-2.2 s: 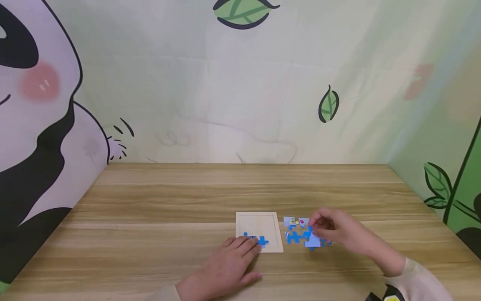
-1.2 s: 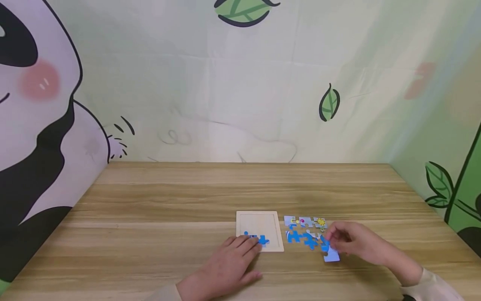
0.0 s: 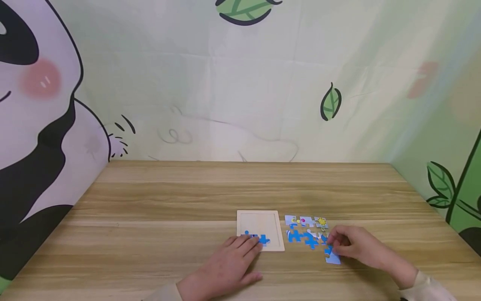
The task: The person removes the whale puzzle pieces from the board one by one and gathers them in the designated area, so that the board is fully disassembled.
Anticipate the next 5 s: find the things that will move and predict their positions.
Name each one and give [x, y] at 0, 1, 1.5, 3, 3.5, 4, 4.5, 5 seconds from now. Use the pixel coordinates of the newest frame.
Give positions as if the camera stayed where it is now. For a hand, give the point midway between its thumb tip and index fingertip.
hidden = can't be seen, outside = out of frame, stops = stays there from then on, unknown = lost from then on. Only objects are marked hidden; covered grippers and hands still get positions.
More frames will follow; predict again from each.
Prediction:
blue and white edge puzzle piece: [263, 240] [263, 240] [263, 240] [260, 240] [259, 240] [260, 239] [268, 232] [277, 230]
left hand: [259, 250] [257, 248] [248, 243] unknown
right hand: [319, 239] [298, 224] [285, 223] [261, 232] [261, 229] [262, 227] [269, 222] [277, 219]

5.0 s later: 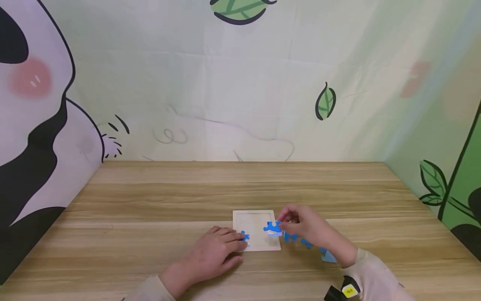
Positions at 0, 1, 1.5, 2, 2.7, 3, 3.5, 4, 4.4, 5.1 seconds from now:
blue and white edge puzzle piece: [274, 229] [297, 240] [305, 248] [310, 256] stops
right hand: [273, 218] [293, 229] [301, 235] [305, 241] [303, 242] [301, 244] [293, 235] [282, 224] [270, 221] [247, 227]

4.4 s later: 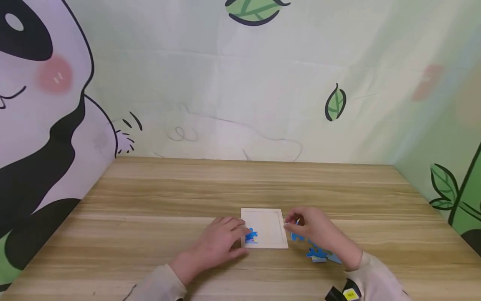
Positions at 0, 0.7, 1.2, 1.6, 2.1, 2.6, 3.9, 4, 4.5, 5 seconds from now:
blue and lilac corner puzzle piece: [251, 237] [251, 237] [250, 236] [250, 235] [251, 235] [254, 232] [279, 230] [282, 232] [295, 241] [300, 250]
right hand: [279, 219] [256, 224] [250, 227] [249, 225] [251, 222] [253, 219] [276, 218] [278, 219] [289, 227] [292, 235]

